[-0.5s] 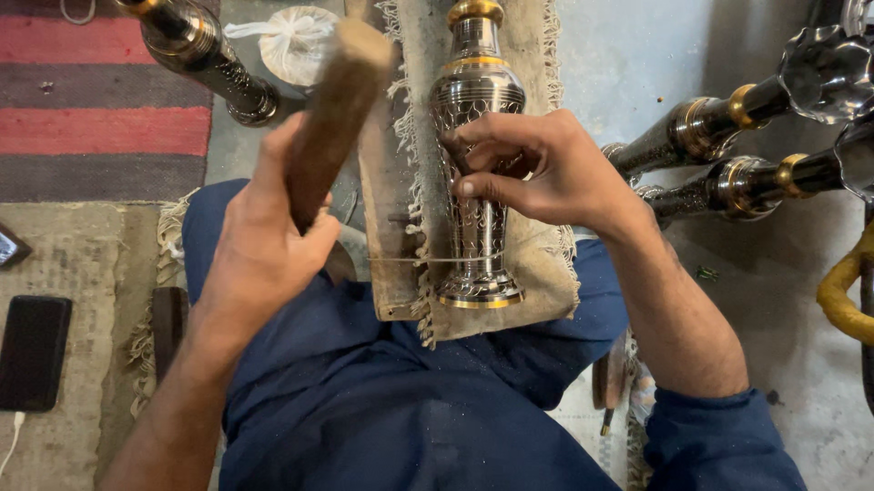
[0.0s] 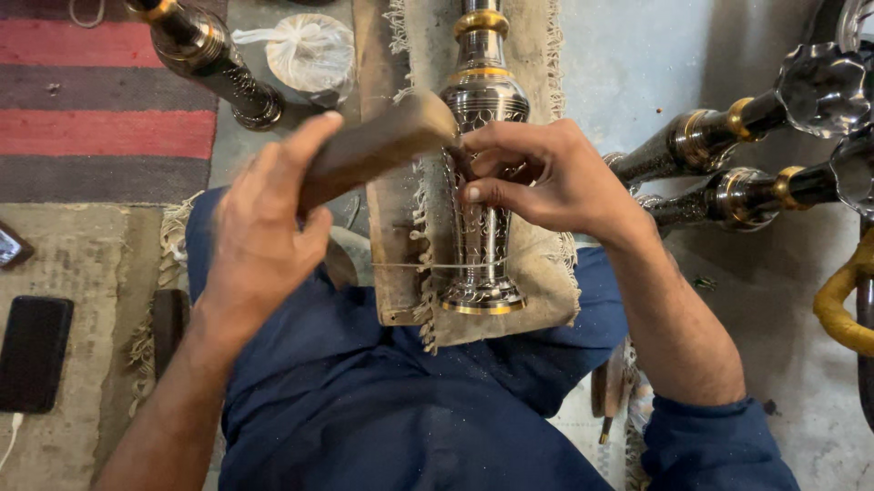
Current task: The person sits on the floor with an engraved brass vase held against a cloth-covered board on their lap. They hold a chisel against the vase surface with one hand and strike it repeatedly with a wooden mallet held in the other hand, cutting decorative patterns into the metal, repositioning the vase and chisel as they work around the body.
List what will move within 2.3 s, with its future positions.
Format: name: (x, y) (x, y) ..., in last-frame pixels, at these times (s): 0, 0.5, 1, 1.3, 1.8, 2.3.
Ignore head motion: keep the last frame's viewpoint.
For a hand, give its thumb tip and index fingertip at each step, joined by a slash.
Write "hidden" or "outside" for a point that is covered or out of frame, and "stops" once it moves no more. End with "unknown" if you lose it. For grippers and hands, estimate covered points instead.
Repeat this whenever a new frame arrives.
wooden mallet stick: (358, 155) (347, 140) (357, 146) (295, 124) (330, 232) (319, 255)
small metal chisel: (463, 164) (464, 161) (464, 163) (467, 167) (554, 186) (582, 199)
left hand: (322, 207)/(319, 115) (317, 200)/(327, 114) (320, 192)/(323, 106) (331, 190)/(334, 112) (332, 271)/(337, 219) (542, 325)/(560, 306)
right hand: (471, 192)/(458, 147) (473, 195)/(460, 150) (475, 194)/(459, 151) (475, 197)/(461, 155) (522, 195)/(537, 165) (593, 179)/(592, 173)

